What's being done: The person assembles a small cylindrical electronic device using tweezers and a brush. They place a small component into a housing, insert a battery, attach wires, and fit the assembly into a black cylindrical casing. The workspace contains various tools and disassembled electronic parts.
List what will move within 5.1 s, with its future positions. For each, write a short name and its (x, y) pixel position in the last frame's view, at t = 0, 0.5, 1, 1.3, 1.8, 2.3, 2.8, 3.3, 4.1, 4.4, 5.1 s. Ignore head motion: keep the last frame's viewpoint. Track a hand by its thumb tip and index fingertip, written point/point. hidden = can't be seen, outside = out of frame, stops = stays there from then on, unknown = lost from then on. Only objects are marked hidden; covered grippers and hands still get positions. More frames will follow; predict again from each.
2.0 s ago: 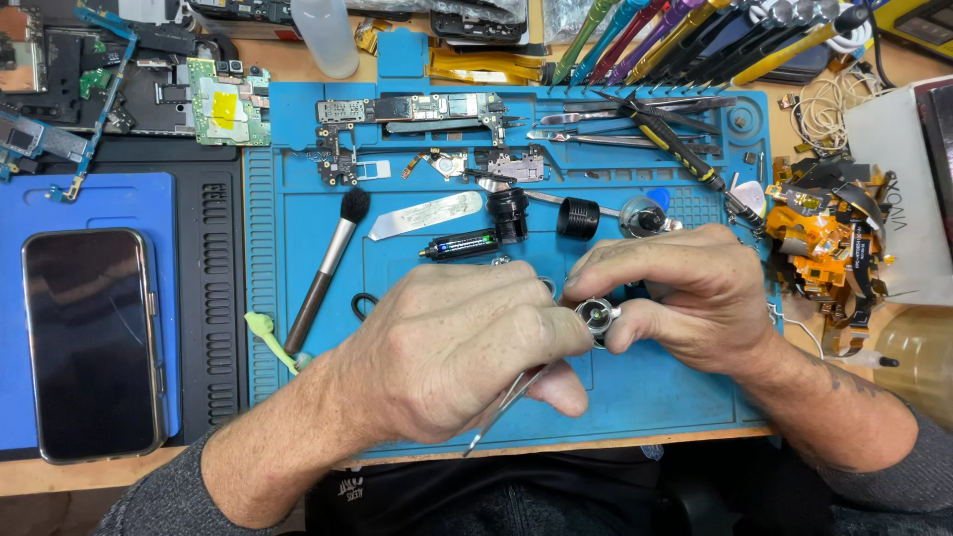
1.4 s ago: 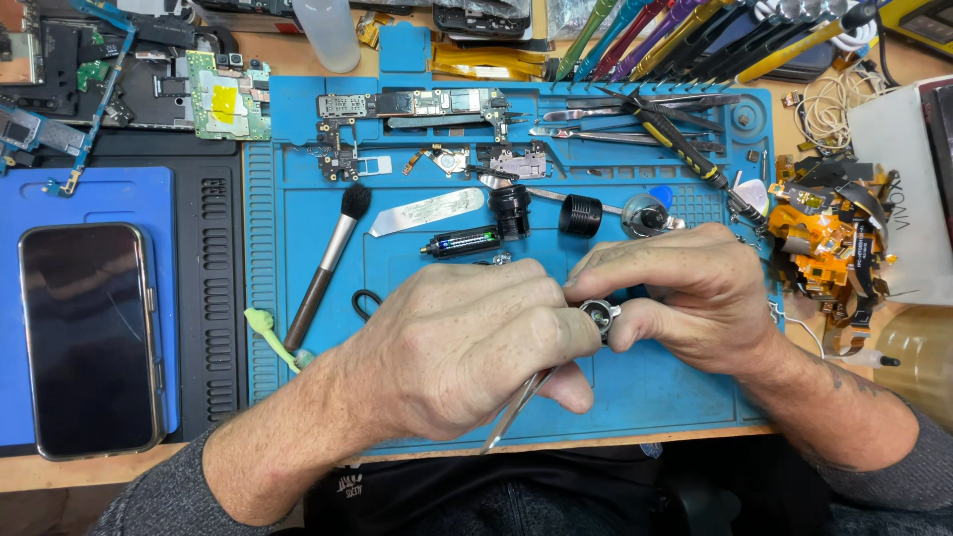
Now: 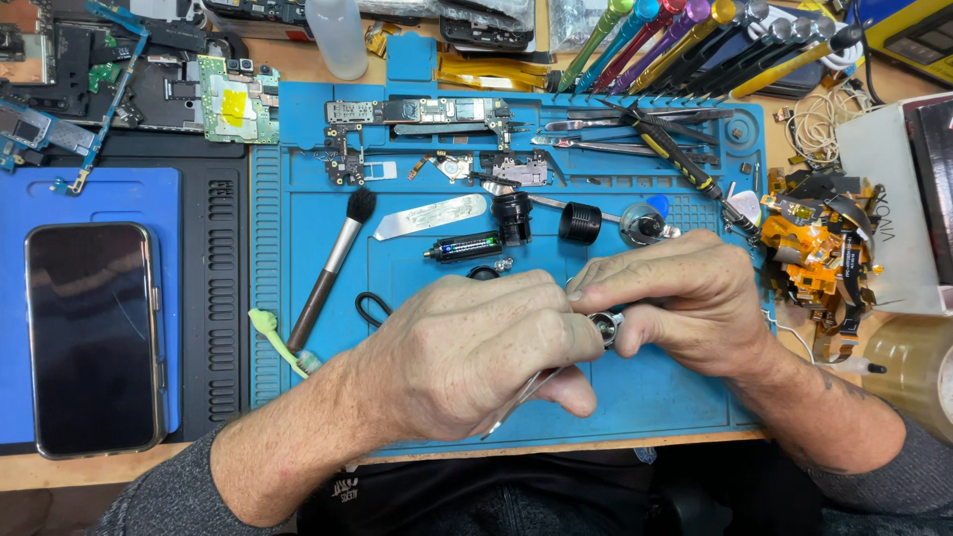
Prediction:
small round silver LED housing: (603, 326) (597, 320) (599, 314) (600, 313) (611, 314) (616, 317) (617, 320) (598, 287) (630, 200) (616, 207) (605, 247)
curved metal tweezers with perforated handle: (524, 393) (548, 424) (570, 423) (568, 423) (575, 433) (577, 441) (567, 439) (529, 422) (477, 374) (448, 353) (443, 360)
flat metal pry blade: (430, 216) (430, 216) (430, 216) (430, 216) (430, 216) (430, 216) (430, 216) (430, 216) (430, 216) (430, 216) (450, 210)
left hand: (605, 389)/(593, 353) (616, 423)/(585, 366) (633, 406)/(597, 356) (635, 406)/(605, 347) (640, 395)/(619, 359) (646, 401)/(602, 379) (644, 400)/(599, 377) (603, 434)/(563, 393) (468, 421)/(439, 382) (430, 408)/(388, 374) (403, 207)/(376, 219)
right hand: (617, 348)/(580, 300) (613, 358)/(585, 297) (605, 353)/(596, 296) (603, 351)/(598, 295) (612, 354)/(614, 296) (609, 357)/(622, 301) (609, 357)/(634, 306) (579, 319)/(612, 277) (610, 227)/(623, 171) (596, 233)/(617, 183) (582, 273)/(603, 233)

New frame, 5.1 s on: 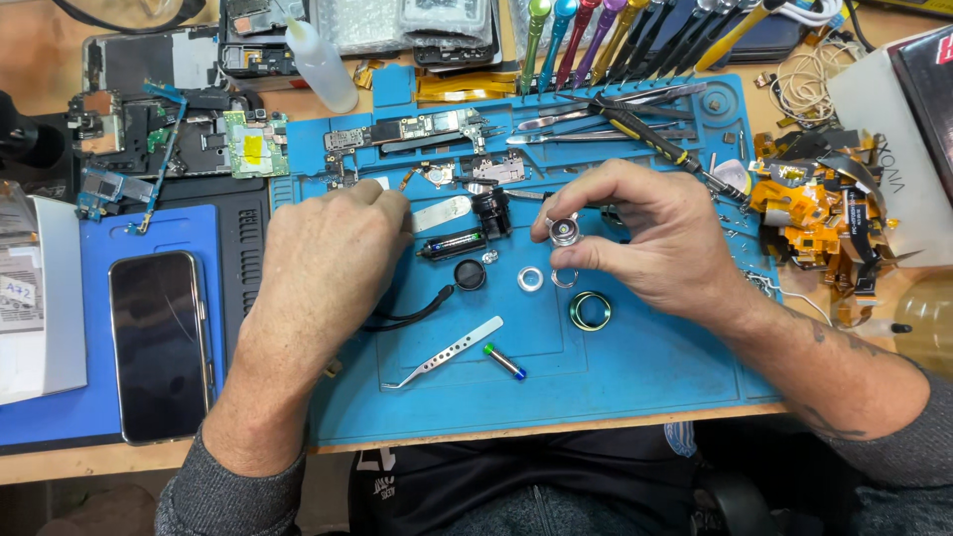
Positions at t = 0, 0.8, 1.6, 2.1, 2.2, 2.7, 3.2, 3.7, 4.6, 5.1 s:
small round silver LED housing: (563, 231) (563, 217) (543, 266) (569, 227) (564, 243) (521, 372) (513, 375) (504, 362) (513, 365) (517, 355)
curved metal tweezers with perforated handle: (447, 353) (447, 353) (447, 353) (447, 353) (447, 353) (444, 352) (397, 395) (410, 379) (438, 425) (451, 438)
flat metal pry blade: (432, 216) (413, 217) (435, 282) (451, 305) (424, 316) (410, 320) stops
left hand: (397, 219)/(375, 233) (385, 229)/(382, 230) (498, 277)/(477, 276) (434, 338)/(394, 340) (412, 349)/(363, 347) (434, 368)/(423, 321) (446, 409)/(414, 397) (448, 393)/(432, 378) (471, 412)/(470, 413) (475, 397)/(475, 413)
right hand: (546, 257)/(558, 219) (549, 245)/(555, 203) (534, 298)/(535, 251) (551, 261)/(565, 202) (549, 278)/(559, 220) (511, 398)/(508, 367) (497, 388)/(516, 369) (492, 364)/(508, 354) (498, 378)/(505, 354) (508, 372)/(505, 344)

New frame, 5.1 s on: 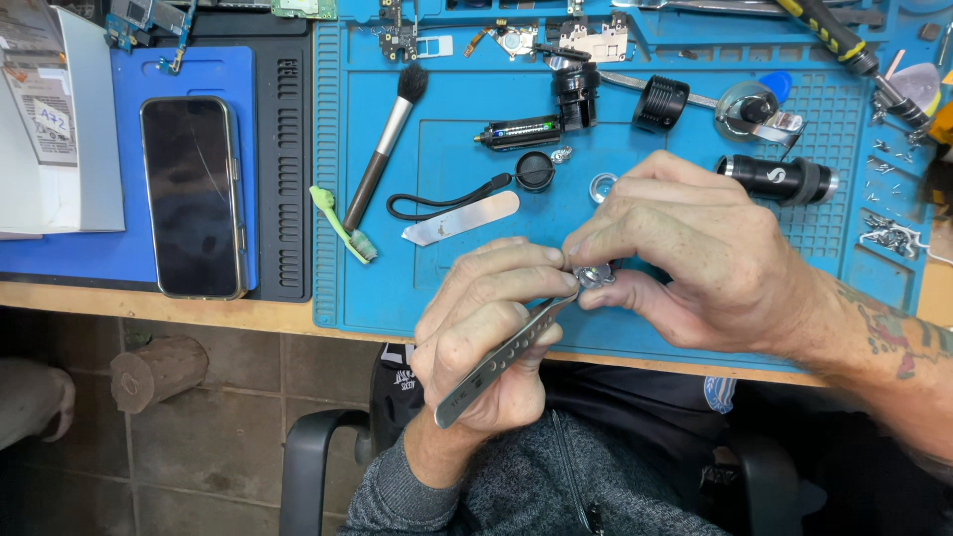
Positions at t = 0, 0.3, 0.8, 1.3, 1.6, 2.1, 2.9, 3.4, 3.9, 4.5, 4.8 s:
small round silver LED housing: (593, 275) (599, 276) (601, 279) (603, 271) (602, 265) (608, 234) (616, 232) (621, 212) (606, 230) (592, 252) (594, 258)
curved metal tweezers with perforated handle: (503, 354) (504, 358) (489, 356) (487, 357) (480, 331) (497, 299) (511, 317) (466, 264) (437, 279) (470, 290) (467, 300)
left hand: (541, 314)/(536, 332) (548, 319)/(538, 343) (536, 334)/(533, 345) (539, 332)/(536, 342) (539, 312)/(523, 324) (555, 279)/(534, 291) (580, 303)/(543, 290) (550, 266)/(466, 232) (491, 275)/(491, 269) (516, 288)/(523, 278) (521, 291)/(531, 281)
right hand: (579, 293)/(579, 260) (583, 296)/(575, 261) (586, 308)/(566, 268) (595, 305)/(570, 259) (610, 290)/(564, 255) (633, 238)/(568, 224) (644, 237)/(573, 219) (655, 192)/(598, 206) (598, 247)/(597, 220) (585, 266)/(577, 238) (582, 283)/(575, 250)

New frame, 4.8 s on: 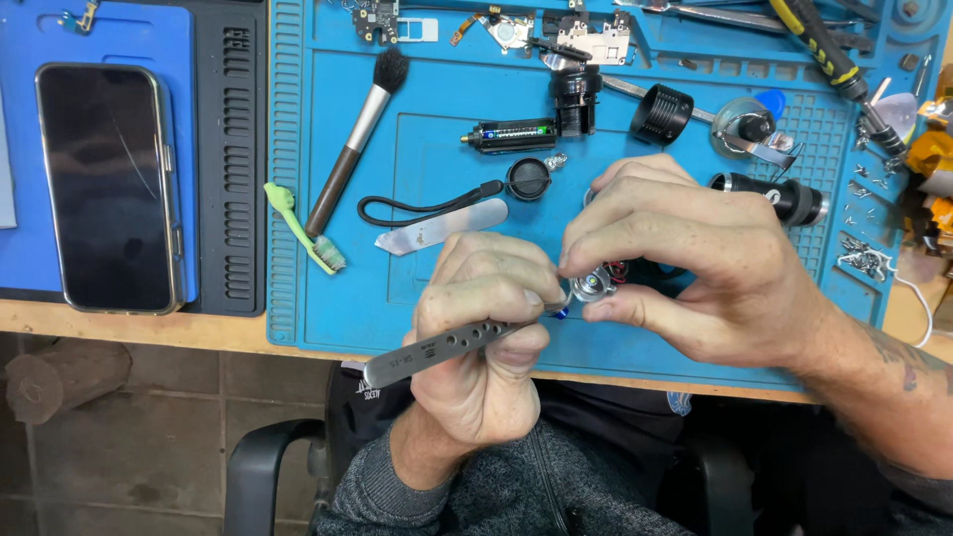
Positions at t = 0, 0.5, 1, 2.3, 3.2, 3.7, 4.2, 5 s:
curved metal tweezers with perforated handle: (459, 339) (466, 358) (456, 356) (450, 342) (450, 313) (461, 289) (451, 305) (456, 287)
left hand: (523, 331)/(529, 313) (528, 358)/(534, 322) (528, 354)/(527, 318) (538, 330)/(508, 309) (542, 308)/(508, 294) (557, 286)/(527, 278) (547, 302)/(511, 292) (547, 289)/(522, 277)
right hand: (578, 310)/(570, 272) (613, 300)/(560, 231) (602, 311)/(570, 266) (614, 312)/(582, 264) (608, 305)/(594, 252) (604, 301)/(594, 254) (612, 299)/(595, 255) (615, 293)/(596, 253)

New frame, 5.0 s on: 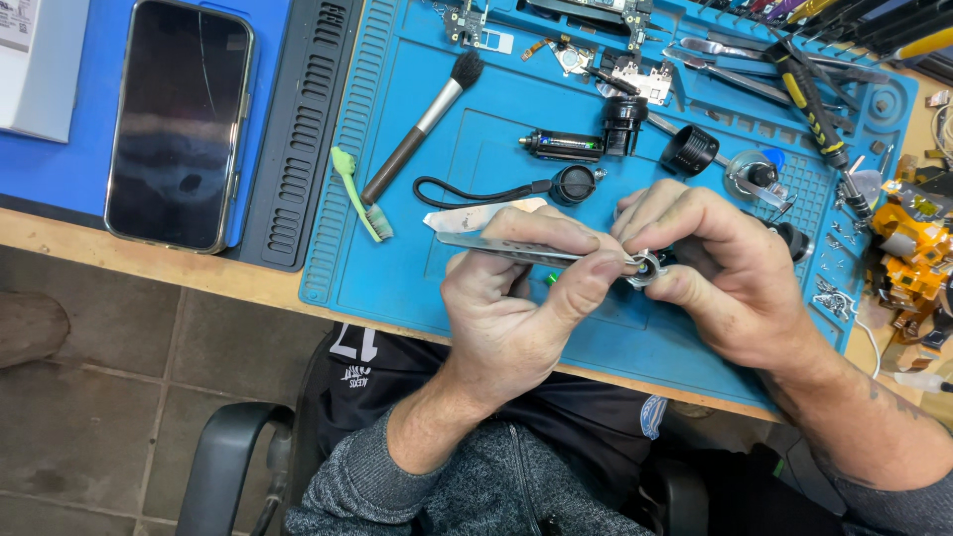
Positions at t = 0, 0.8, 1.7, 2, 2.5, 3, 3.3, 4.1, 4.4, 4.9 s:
small round silver LED housing: (642, 268) (675, 262) (732, 191) (736, 195) (742, 204) (738, 210) (769, 201) (741, 190) (727, 215) (715, 219)
curved metal tweezers with perforated handle: (530, 252) (543, 252) (725, 121) (718, 82) (700, 109) (724, 144) (708, 189) (673, 116) (688, 120) (694, 102)
left hand: (613, 261)/(592, 249) (603, 270)/(575, 247) (808, 174)/(787, 157) (779, 145)/(753, 126) (747, 168)/(736, 154) (781, 190)/(765, 177) (797, 233)/(783, 198) (764, 159)/(732, 139) (767, 176)/(742, 170) (765, 163)/(750, 154)
right hand: (654, 282)/(637, 249) (680, 294)/(673, 246) (792, 168)/(679, 196) (803, 176)/(681, 207) (811, 192)/(690, 216) (808, 193)/(687, 227) (844, 184)/(705, 217) (768, 204)/(726, 168) (742, 230)/(716, 192) (719, 234)/(732, 207)

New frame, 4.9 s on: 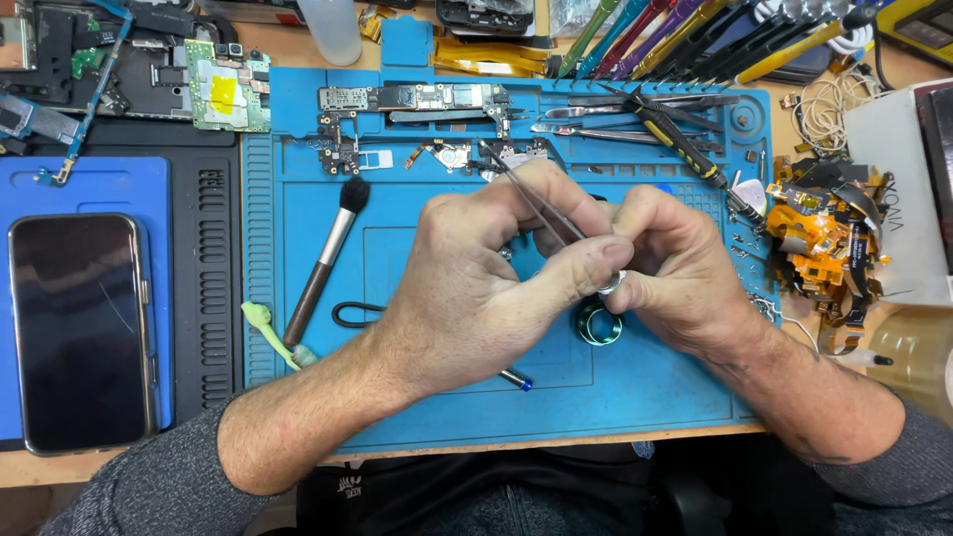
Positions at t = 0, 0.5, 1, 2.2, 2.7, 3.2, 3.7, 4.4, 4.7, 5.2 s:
curved metal tweezers with perforated handle: (542, 205) (556, 215) (541, 215) (530, 230) (532, 223) (531, 216) (521, 222) (518, 211) (521, 231) (529, 222)
left hand: (619, 250)/(605, 242) (627, 260)/(608, 254) (616, 253)/(604, 248) (611, 247)/(594, 247) (617, 247)/(597, 247) (604, 238)/(588, 241) (613, 241)/(595, 245) (606, 242)/(591, 246) (611, 248)/(598, 248) (612, 247)/(595, 248)

